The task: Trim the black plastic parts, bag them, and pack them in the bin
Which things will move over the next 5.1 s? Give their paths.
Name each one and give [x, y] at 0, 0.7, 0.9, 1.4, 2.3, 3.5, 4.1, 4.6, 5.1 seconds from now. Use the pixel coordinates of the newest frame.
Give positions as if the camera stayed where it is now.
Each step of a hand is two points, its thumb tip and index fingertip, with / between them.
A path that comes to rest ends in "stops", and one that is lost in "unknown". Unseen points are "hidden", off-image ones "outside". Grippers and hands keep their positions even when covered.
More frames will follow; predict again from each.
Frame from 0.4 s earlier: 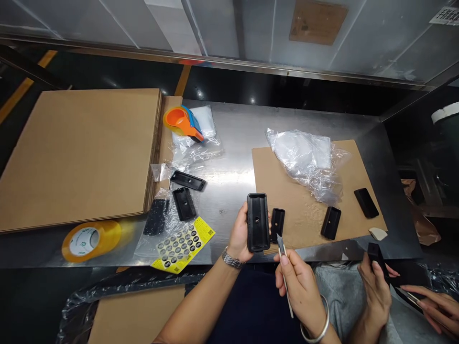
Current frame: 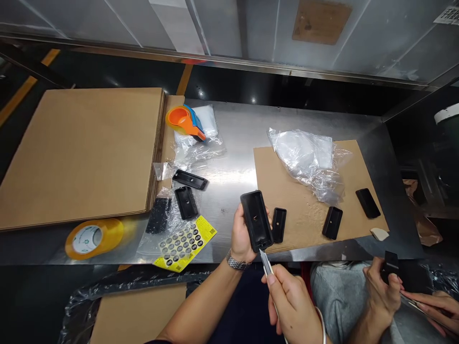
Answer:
black plastic shell: [256, 221] [254, 222] [254, 222] [249, 219] [252, 222] [236, 227] [237, 230] [237, 230] [248, 218]
slim utility knife: [272, 282] [267, 284] [267, 283] [273, 283] [273, 280] [265, 276] [265, 275] [267, 274] [281, 258]
left hand: [243, 203]/[266, 208] [240, 206]/[265, 211] [240, 206]/[262, 209] [232, 207]/[256, 206] [234, 216]/[249, 195] [212, 231]/[221, 202] [215, 237]/[222, 207] [215, 236]/[223, 208] [233, 206]/[252, 206]
right hand: [267, 273]/[259, 284] [265, 273]/[256, 286] [265, 274]/[257, 286] [270, 271]/[261, 280] [268, 273]/[264, 294] [370, 277]/[345, 258] [378, 284]/[356, 262] [379, 278]/[355, 255] [285, 266]/[278, 249]

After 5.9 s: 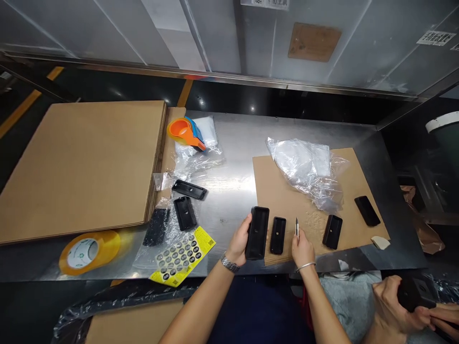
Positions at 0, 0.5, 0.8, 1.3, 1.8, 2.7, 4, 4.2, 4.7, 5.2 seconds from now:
black plastic shell: [255, 236] [259, 240] [265, 252] [269, 269] [268, 273] [261, 230] [255, 231] stops
black plastic shell: [278, 235] [278, 235] [278, 235] [278, 235] [278, 235] [278, 236] [271, 269] [272, 265] [279, 257] [295, 257]
right hand: [296, 236]/[297, 231] [295, 234]/[298, 227] [296, 229]/[290, 224] [292, 248]/[290, 248] [292, 251]/[286, 248] [397, 240]/[392, 232] [293, 257]/[289, 250] [296, 248]/[297, 249] [290, 242]/[293, 226] [306, 238]/[300, 227]

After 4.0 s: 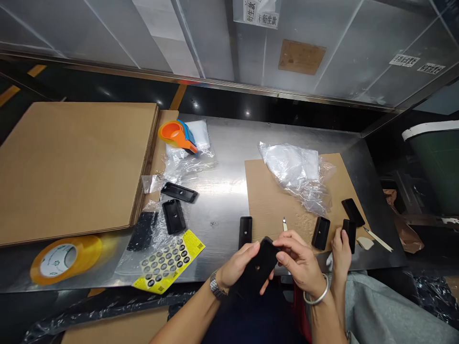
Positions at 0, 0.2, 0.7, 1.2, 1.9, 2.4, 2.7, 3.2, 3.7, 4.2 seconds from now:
black plastic shell: [257, 269] [259, 265] [266, 258] [281, 256] [280, 255] [277, 257] [276, 256] [261, 248] [251, 246] [255, 252]
left hand: [261, 242]/[273, 265] [259, 236]/[276, 261] [270, 251]/[280, 238] [268, 279]/[281, 247] [267, 277]/[280, 248] [269, 270]/[277, 251] [269, 265]/[276, 251] [254, 245]/[265, 244] [247, 270]/[250, 239] [252, 287]/[255, 248]
right hand: [279, 255]/[275, 249] [282, 247]/[283, 248] [277, 241]/[280, 226] [292, 237]/[287, 227] [291, 237]/[289, 227] [287, 240]/[288, 227] [288, 239]/[286, 228] [271, 233]/[273, 226] [265, 226]/[258, 221] [273, 231]/[261, 218]

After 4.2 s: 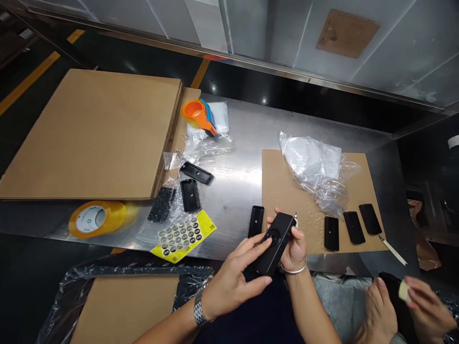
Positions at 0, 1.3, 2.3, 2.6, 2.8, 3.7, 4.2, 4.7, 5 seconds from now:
black plastic shell: [255, 222] [255, 220] [267, 239] [266, 239] [268, 239] [291, 252] stops
black plastic shell: [273, 245] [232, 221] [236, 224] stops
left hand: [267, 278]/[272, 240] [234, 224]/[232, 218] [259, 231]/[272, 227] [258, 226]/[279, 234] [261, 226]/[281, 236] [280, 267]/[289, 239] [277, 274]/[289, 240] [281, 270]/[292, 241] [280, 264]/[290, 241]
right hand: [292, 227]/[279, 211] [249, 224]/[263, 212] [260, 255]/[276, 227] [281, 255]/[282, 234] [285, 253]/[284, 235] [296, 246]/[288, 237] [295, 245]/[289, 236] [293, 245]/[290, 234] [290, 247]/[288, 236]

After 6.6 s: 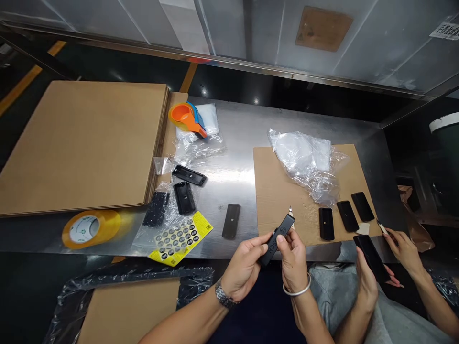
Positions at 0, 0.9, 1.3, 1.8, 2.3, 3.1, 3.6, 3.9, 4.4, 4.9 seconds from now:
black plastic shell: [278, 240] [278, 247] [273, 248] [267, 243] [266, 233] hidden hidden [269, 220] stops
black plastic shell: [231, 222] [231, 222] [231, 222] [231, 222] [231, 222] [250, 226] [254, 237] [253, 245] [253, 239] [256, 243]
left hand: [272, 244]/[279, 232] [268, 237]/[280, 245] [264, 237]/[277, 245] [258, 236]/[268, 237] [258, 234]/[263, 228] [251, 237]/[244, 217] [254, 252]/[250, 222] [252, 259]/[252, 227] [255, 255]/[249, 224] [241, 238]/[252, 230]
right hand: [278, 235]/[279, 228] [285, 229]/[286, 216] [296, 220]/[286, 216] [286, 223]/[280, 218] [277, 215]/[274, 213] [255, 215]/[259, 206] [255, 225]/[254, 208] [258, 224]/[254, 219] [270, 213]/[264, 209] [274, 213]/[264, 215]

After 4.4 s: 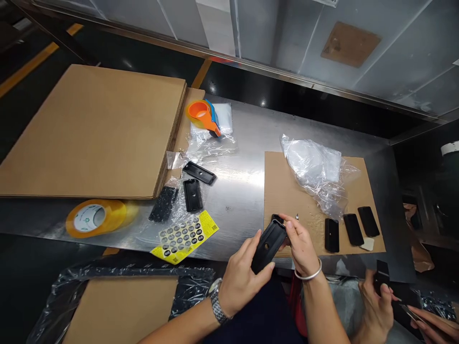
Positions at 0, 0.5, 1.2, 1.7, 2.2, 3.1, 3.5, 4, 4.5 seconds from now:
black plastic shell: [268, 247] [271, 251] [276, 239] [273, 229] [243, 237] [265, 220] [265, 220] [269, 218] [273, 215]
small clear plastic bag: hidden hidden hidden hidden hidden hidden hidden [332, 169] [303, 206]
left hand: [270, 263]/[264, 231] [257, 244]/[266, 237] [264, 258]/[271, 235] [272, 235]/[277, 228] [224, 222]/[245, 213] [268, 227]/[260, 216] [263, 226]/[255, 214] [264, 216]/[260, 206] [301, 205]/[301, 205]
right hand: [287, 222]/[278, 216] [290, 222]/[277, 223] [291, 213]/[279, 215] [274, 231]/[283, 208] [240, 250]/[246, 222] [333, 203]/[331, 201] [332, 175]/[333, 174] [337, 175]/[337, 175] [291, 221]/[284, 217]

